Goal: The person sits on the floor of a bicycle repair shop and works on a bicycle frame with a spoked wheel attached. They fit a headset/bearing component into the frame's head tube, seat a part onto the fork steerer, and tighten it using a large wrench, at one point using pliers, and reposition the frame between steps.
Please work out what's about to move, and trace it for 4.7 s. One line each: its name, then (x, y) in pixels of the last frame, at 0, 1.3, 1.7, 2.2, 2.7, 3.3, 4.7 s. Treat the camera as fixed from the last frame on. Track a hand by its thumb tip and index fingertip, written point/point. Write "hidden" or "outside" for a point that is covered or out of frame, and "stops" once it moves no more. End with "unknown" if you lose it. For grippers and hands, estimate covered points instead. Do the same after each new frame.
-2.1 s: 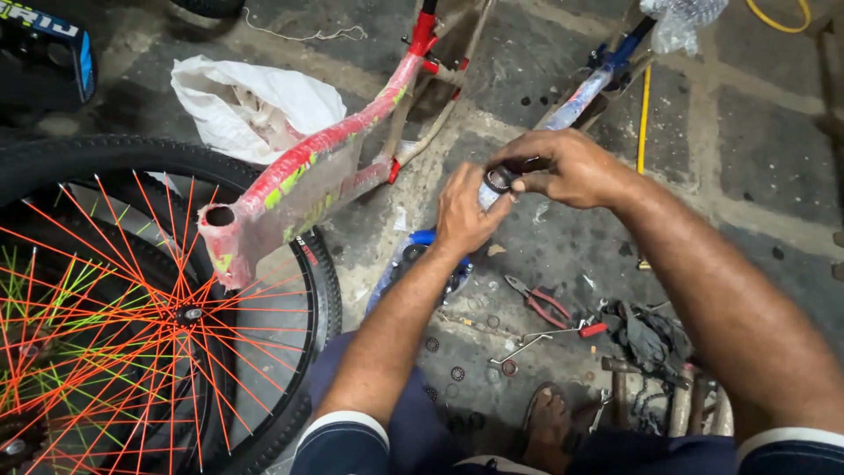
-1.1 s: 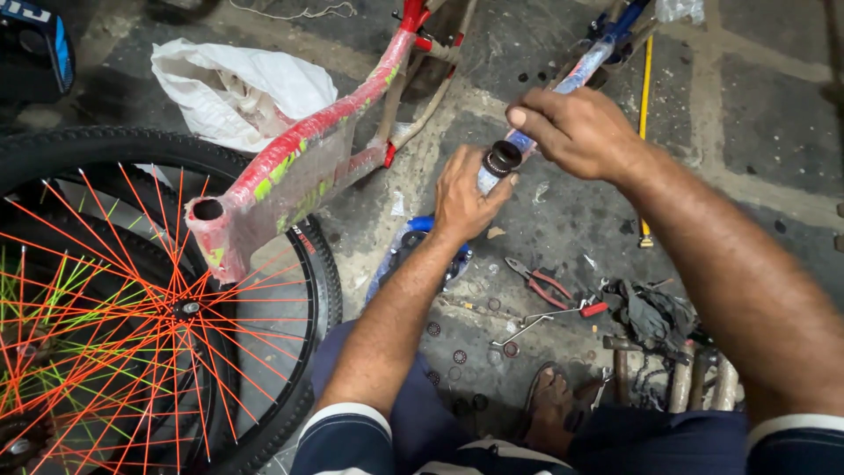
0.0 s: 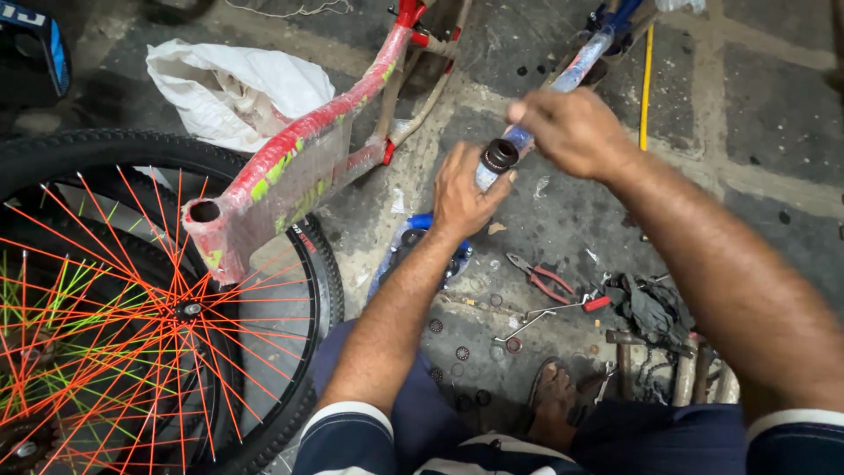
blue bicycle frame in plastic wrap: (576, 73) (566, 83) (564, 87) stops
left hand: (512, 173)/(490, 148) (505, 179)/(480, 148) (504, 183)/(479, 153) (502, 185)/(476, 153) stops
right hand: (511, 116)/(516, 118) (502, 160)/(496, 133) (493, 169)/(512, 144) (484, 171)/(495, 144) (480, 178)/(484, 134) (471, 174)/(489, 145) (471, 180)/(486, 149)

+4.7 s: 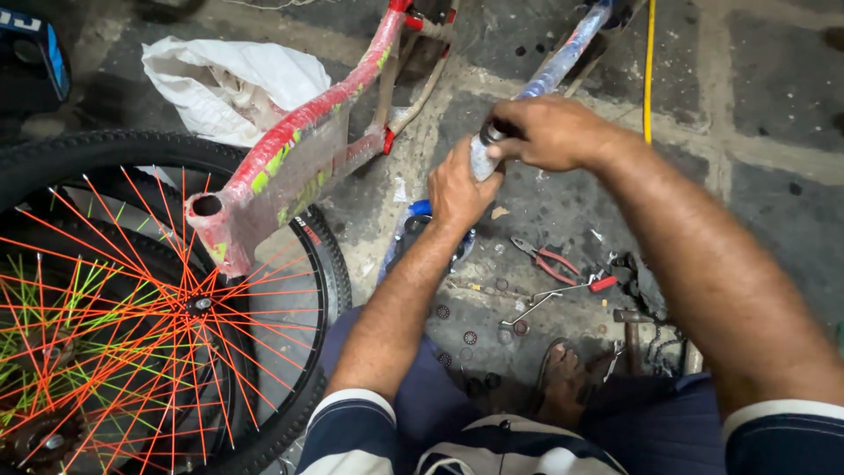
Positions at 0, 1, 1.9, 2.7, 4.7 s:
right hand: (472, 158)/(485, 128) (475, 156)/(502, 126) (471, 155)/(487, 125) (474, 152)/(484, 125) (469, 235)/(459, 217)

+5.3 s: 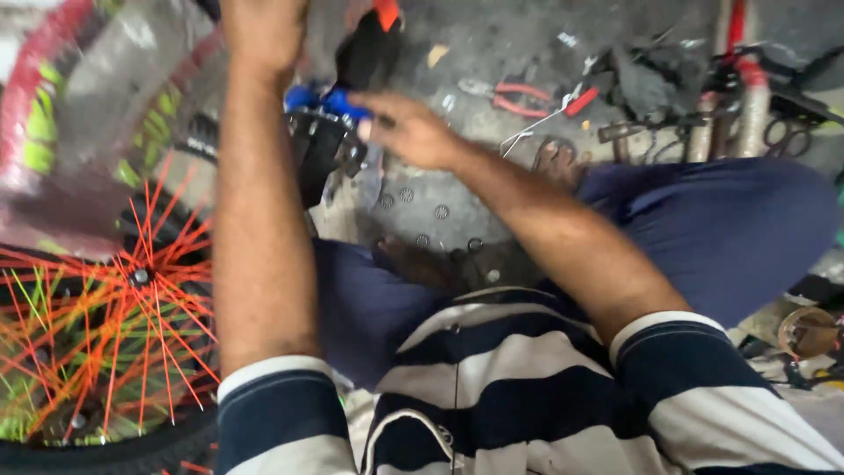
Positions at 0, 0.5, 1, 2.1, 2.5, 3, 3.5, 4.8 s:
right hand: (359, 135)/(348, 98) (385, 175)/(377, 135) (431, 206)/(423, 177) unknown

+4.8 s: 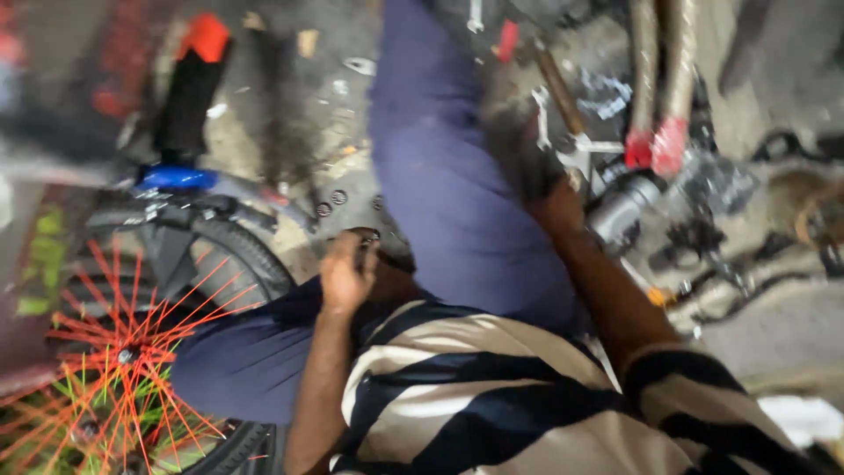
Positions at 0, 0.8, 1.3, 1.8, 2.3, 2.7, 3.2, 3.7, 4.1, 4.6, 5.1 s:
large red adjustable pliers: hidden (647, 68) (191, 173) (232, 147) (292, 24) outside outside outside outside outside outside
blue bicycle frame in plastic wrap: (66, 79) (66, 79) (66, 79) (66, 79) (66, 79) outside outside outside outside outside outside
left hand: (373, 245)/(369, 233) (448, 221)/(449, 164) (178, 161)/(200, 145) (211, 228)/(239, 190) (150, 147)/(158, 121) (210, 128)/(150, 84) (226, 131)/(176, 85) (213, 140)/(169, 102) (214, 139)/(163, 104) (214, 145)/(160, 107) (209, 149)/(160, 114)
right hand: (525, 195)/(564, 179) outside (295, 242)/(253, 195) (353, 152)/(339, 135) (336, 102)/(360, 118) outside outside (184, 0)/outside outside outside outside

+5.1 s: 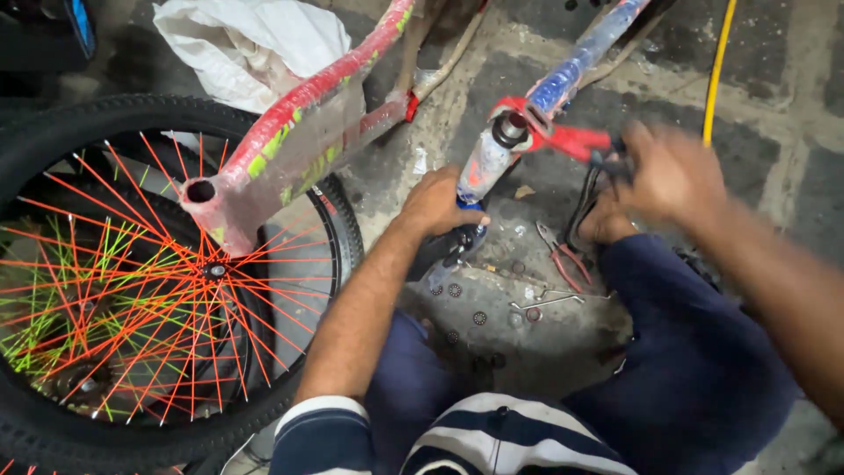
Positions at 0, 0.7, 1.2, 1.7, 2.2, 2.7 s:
right hand: (614, 184)/(628, 142) (612, 168)/(622, 122) (612, 163)/(623, 125) (594, 175)/(599, 147) (605, 161)/(602, 107) (600, 155)/(604, 117)

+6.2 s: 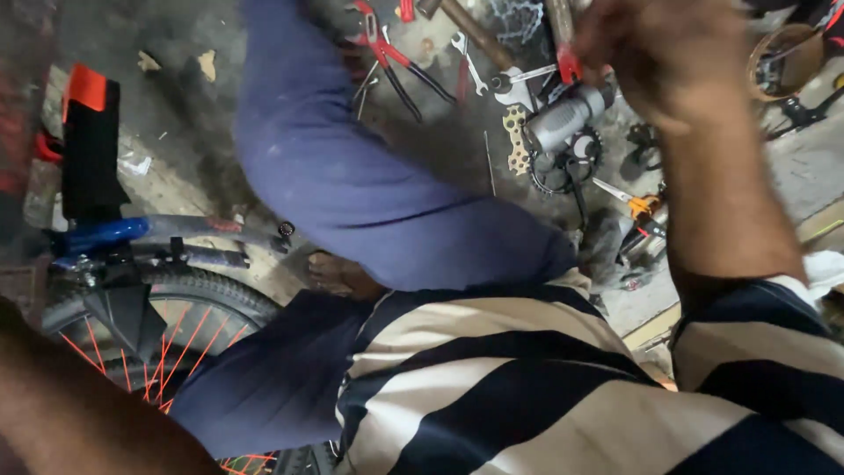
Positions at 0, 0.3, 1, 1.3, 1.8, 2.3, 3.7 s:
red fork in brown wrapping: (562, 33) (562, 33) (562, 33) (562, 33) outside (441, 22) outside
blue bicycle frame in plastic wrap: hidden (3, 106) outside stops
right hand: (622, 16)/outside (526, 151)/(527, 132) (490, 103)/(493, 70) (520, 134)/(534, 104) (565, 64)/(592, 45) (486, 156)/(491, 133) outside

